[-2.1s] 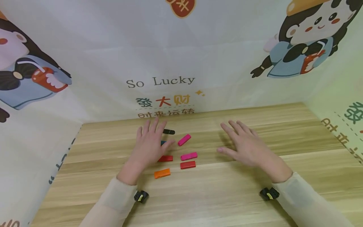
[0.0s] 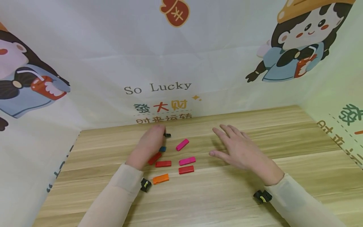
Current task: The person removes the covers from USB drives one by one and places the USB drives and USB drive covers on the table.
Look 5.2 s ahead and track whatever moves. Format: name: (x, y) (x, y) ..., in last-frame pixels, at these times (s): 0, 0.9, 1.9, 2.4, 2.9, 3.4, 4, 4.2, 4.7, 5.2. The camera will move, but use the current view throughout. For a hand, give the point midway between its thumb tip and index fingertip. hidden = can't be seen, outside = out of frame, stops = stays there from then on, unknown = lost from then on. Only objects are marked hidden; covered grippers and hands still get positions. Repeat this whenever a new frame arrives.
black USB drive: (166, 135) (172, 135) (190, 144) (194, 145) (195, 147) stops
black USB drive cover: (169, 135) (177, 135) (195, 143) (199, 145) (200, 146) stops
left hand: (161, 133) (169, 135) (185, 143) (189, 144) (191, 145) (192, 145) stops
right hand: (205, 138) (202, 137) (195, 139) (192, 141) (193, 145) stops

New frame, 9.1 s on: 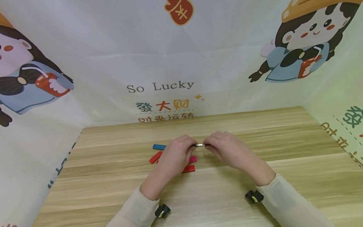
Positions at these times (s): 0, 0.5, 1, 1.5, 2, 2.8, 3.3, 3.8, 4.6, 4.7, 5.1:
black USB drive: (197, 145) (195, 143) (195, 141) (197, 135) (198, 131) (207, 127) (212, 130) stops
black USB drive cover: (206, 145) (208, 145) (212, 145) (215, 145) (218, 146) (221, 149) (223, 149) (223, 150) (223, 148) (224, 147) (224, 141)
left hand: (192, 144) (191, 143) (191, 140) (191, 134) (193, 129) (201, 125) (206, 129) stops
right hand: (199, 144) (200, 144) (204, 145) (207, 145) (210, 145) (213, 147) (215, 148) (214, 148) (215, 146) (216, 145) (216, 140)

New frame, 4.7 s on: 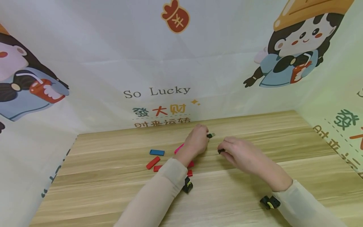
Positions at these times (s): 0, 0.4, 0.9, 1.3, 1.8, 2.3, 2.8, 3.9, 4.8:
black USB drive cover: (221, 151) (221, 145) (219, 141) (218, 139) stops
left hand: (202, 134) (201, 133) (197, 136) (191, 141) (182, 147) (177, 152) (175, 153) (173, 153) (176, 142)
right hand: (213, 149) (213, 144) (213, 140) (211, 136) (210, 135) (210, 135) (210, 135) (209, 133) (207, 139)

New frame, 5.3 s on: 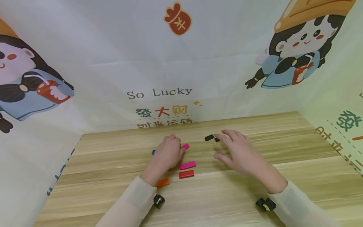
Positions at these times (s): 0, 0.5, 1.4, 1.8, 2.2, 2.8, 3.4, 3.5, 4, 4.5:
pink USB drive: (185, 148) (185, 147) (185, 148) (185, 148) (183, 148) (186, 150) (194, 154) (195, 155) (197, 157) (198, 157)
left hand: (178, 145) (178, 148) (178, 147) (178, 147) (177, 147) (179, 149) (187, 153) (188, 153) (190, 155) (191, 155)
right hand: (209, 142) (208, 144) (209, 144) (208, 144) (207, 143) (200, 144) (195, 147) (194, 149) (194, 153) (194, 155)

